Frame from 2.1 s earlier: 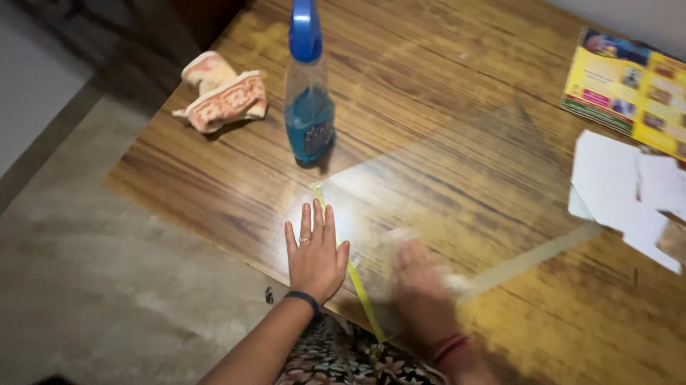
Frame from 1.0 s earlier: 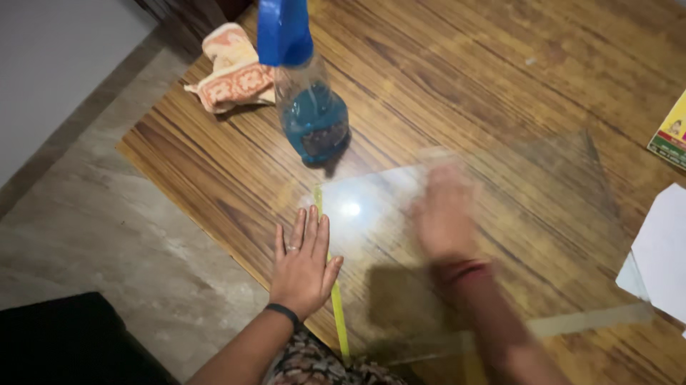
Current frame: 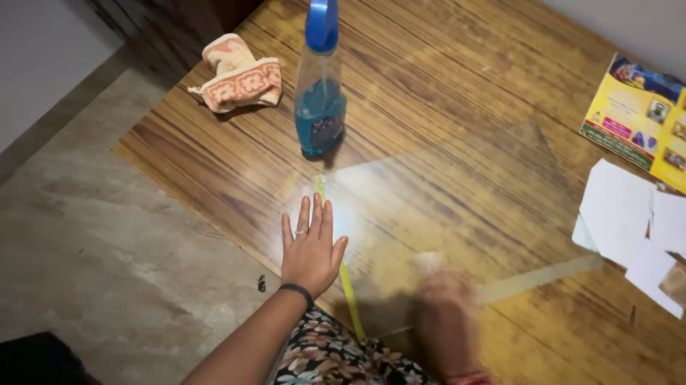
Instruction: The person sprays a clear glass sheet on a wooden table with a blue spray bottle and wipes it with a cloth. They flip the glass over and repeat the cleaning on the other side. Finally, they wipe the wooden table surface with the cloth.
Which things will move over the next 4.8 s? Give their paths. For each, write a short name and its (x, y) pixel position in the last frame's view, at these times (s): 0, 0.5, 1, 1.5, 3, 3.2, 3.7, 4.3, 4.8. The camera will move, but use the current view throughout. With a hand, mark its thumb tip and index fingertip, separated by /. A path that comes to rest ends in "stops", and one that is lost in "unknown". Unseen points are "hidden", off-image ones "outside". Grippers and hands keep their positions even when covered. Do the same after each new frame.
crumpled off-white rag: (432, 267) (394, 298) (398, 259) (346, 255) (436, 176) (374, 181) (484, 145) (416, 200) (348, 253)
left hand: (344, 239)/(325, 203) (387, 324)/(389, 298) (339, 250)/(341, 237) (306, 207)/(300, 171) (321, 204)/(310, 166) (322, 206)/(311, 167) (322, 206)/(312, 168) (315, 209)/(311, 176) (312, 208)/(311, 175)
right hand: (424, 300)/(424, 283) (401, 303)/(413, 266) (430, 278)/(442, 277) (329, 308)/(341, 259) (427, 170)/(447, 144) (356, 212)/(368, 179) (475, 166)/(493, 139) (329, 259)/(338, 221) (339, 299)/(344, 257)

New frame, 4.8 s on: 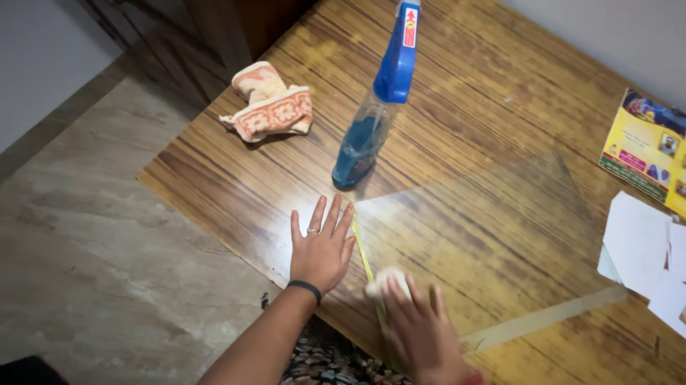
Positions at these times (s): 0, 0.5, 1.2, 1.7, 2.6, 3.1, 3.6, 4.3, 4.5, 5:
crumpled off-white rag: (390, 284) (377, 252) (429, 194) (486, 175) (583, 261) (479, 330) (371, 266) (314, 229) (279, 201) (278, 209)
orange and cream patterned cloth: (269, 105) (269, 105) (269, 105) (269, 105) (269, 105) (269, 105) (269, 105) (269, 105) (259, 106) (267, 281)
left hand: (353, 239)/(350, 207) (357, 243)/(350, 207) (370, 253)/(349, 203) (366, 252)/(347, 203) (366, 251)/(347, 204) (365, 248)/(347, 202) (336, 257)/(342, 224) (256, 162)/(231, 115) (239, 133)/(232, 123) (231, 264)/(247, 248)
right hand: (384, 331)/(387, 289) (376, 274)/(372, 240) (448, 179)/(453, 169) (508, 172)/(514, 161) (592, 295)/(603, 304) (445, 365)/(460, 363) (365, 282)/(372, 269) (308, 253)/(327, 232) (274, 248)/(285, 237) (270, 304)/(306, 257)

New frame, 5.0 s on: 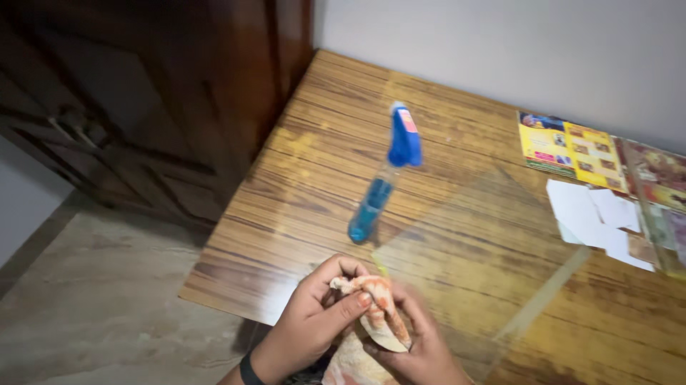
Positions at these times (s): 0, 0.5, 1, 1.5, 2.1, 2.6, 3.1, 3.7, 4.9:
orange and cream patterned cloth: (367, 321) (496, 336) (478, 297) (534, 258) (480, 262) (500, 216) (454, 227) (548, 222) (487, 278)
left hand: (364, 297)/(367, 284) (471, 290)/(463, 264) (528, 306)/(525, 272) (465, 241)/(479, 221) (428, 283)/(403, 249) (429, 275)/(402, 242) (429, 276)/(403, 243) (432, 273)/(405, 240) (418, 269)/(402, 245)
right hand: (369, 346)/(381, 295) (533, 354)/(536, 330) (486, 364)/(506, 314) (596, 323)/(596, 304) (477, 257)/(504, 236) (486, 210)/(492, 190) (437, 234)/(431, 219) (534, 217)/(549, 201) (475, 288)/(472, 264)

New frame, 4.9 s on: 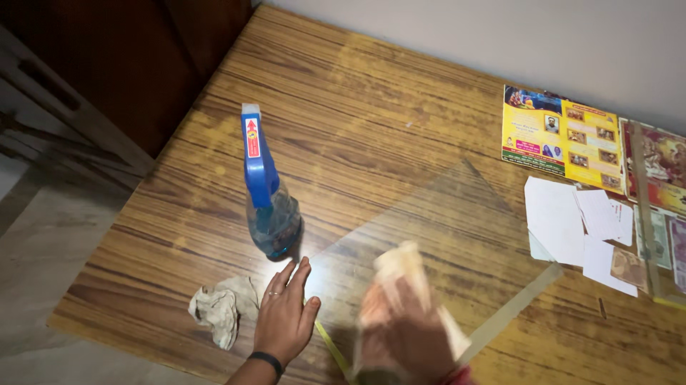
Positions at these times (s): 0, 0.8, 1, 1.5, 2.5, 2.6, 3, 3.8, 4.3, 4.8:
orange and cream patterned cloth: (405, 310) (362, 361) outside (380, 342) (371, 294) (365, 290) (394, 256) (400, 231) (465, 208) (489, 257)
left hand: (317, 297)/(305, 265) (308, 304)/(303, 269) (304, 304)/(296, 268) (301, 305)/(290, 274) (310, 305)/(297, 268) (310, 302)/(294, 269) (326, 313)/(295, 268) (332, 321)/(304, 267) stops
right hand: (386, 323)/(386, 295) outside/(337, 362) (396, 362)/(386, 336) (346, 374)/(353, 327) (315, 306)/(308, 271) (311, 304)/(306, 267) (357, 256)/(357, 224) (371, 227)/(371, 217) (445, 198)/(463, 175) (485, 271)/(514, 254)

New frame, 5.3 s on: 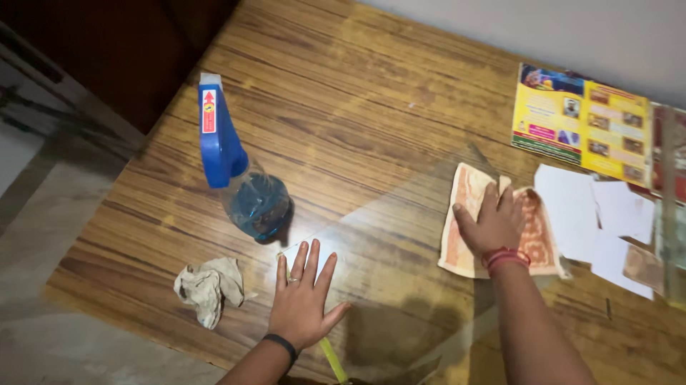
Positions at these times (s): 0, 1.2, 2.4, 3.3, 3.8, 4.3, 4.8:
orange and cream patterned cloth: (497, 227) outside outside outside stops
left hand: (347, 305)/(330, 254) (334, 286)/(324, 242) (329, 280)/(317, 235) (360, 236)/(340, 215) (376, 233)/(347, 213) (377, 230)/(347, 215) (384, 217)/(368, 223)
right hand: (459, 208)/(495, 184) outside/(406, 377) outside/(573, 384) (451, 337)/(444, 337) (458, 330)/(444, 338) (465, 331)/(452, 331) (472, 338)/(457, 343)

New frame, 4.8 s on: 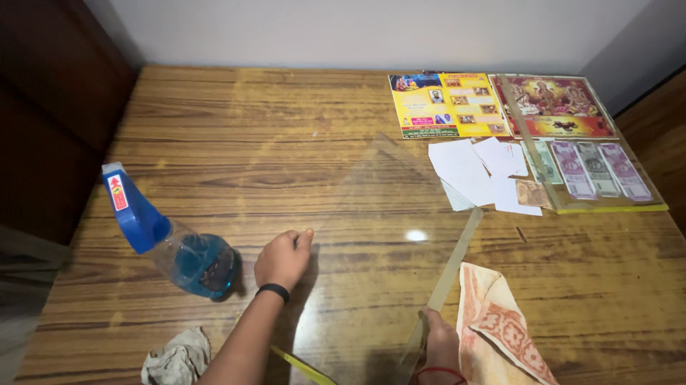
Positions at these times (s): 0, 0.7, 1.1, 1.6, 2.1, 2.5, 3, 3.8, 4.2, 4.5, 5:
clear glass sheet with taped edges: (362, 257) (388, 254) (391, 253) (402, 244) (415, 237) (431, 238) (436, 247) (464, 174) (448, 165) (456, 163) (458, 171)
left hand: (310, 232)/(302, 243) (315, 257)/(315, 265) (325, 259)/(323, 264) (339, 243)/(336, 249) (341, 246)/(343, 254) (338, 262)/(348, 265) (352, 284)/(364, 287) (395, 195)/(395, 199) (383, 181)/(379, 189) (390, 175)/(388, 183) (394, 184)/(391, 192)
right hand: (431, 311)/(422, 321) (453, 272)/(449, 273) (451, 263)/(445, 262) (453, 253)/(448, 254) (472, 249)/(469, 249) (515, 266)/(509, 249) (534, 309)/(526, 300) (529, 211)/(522, 211) (513, 200)/(506, 201) (519, 197)/(512, 201) (523, 214)/(513, 215)

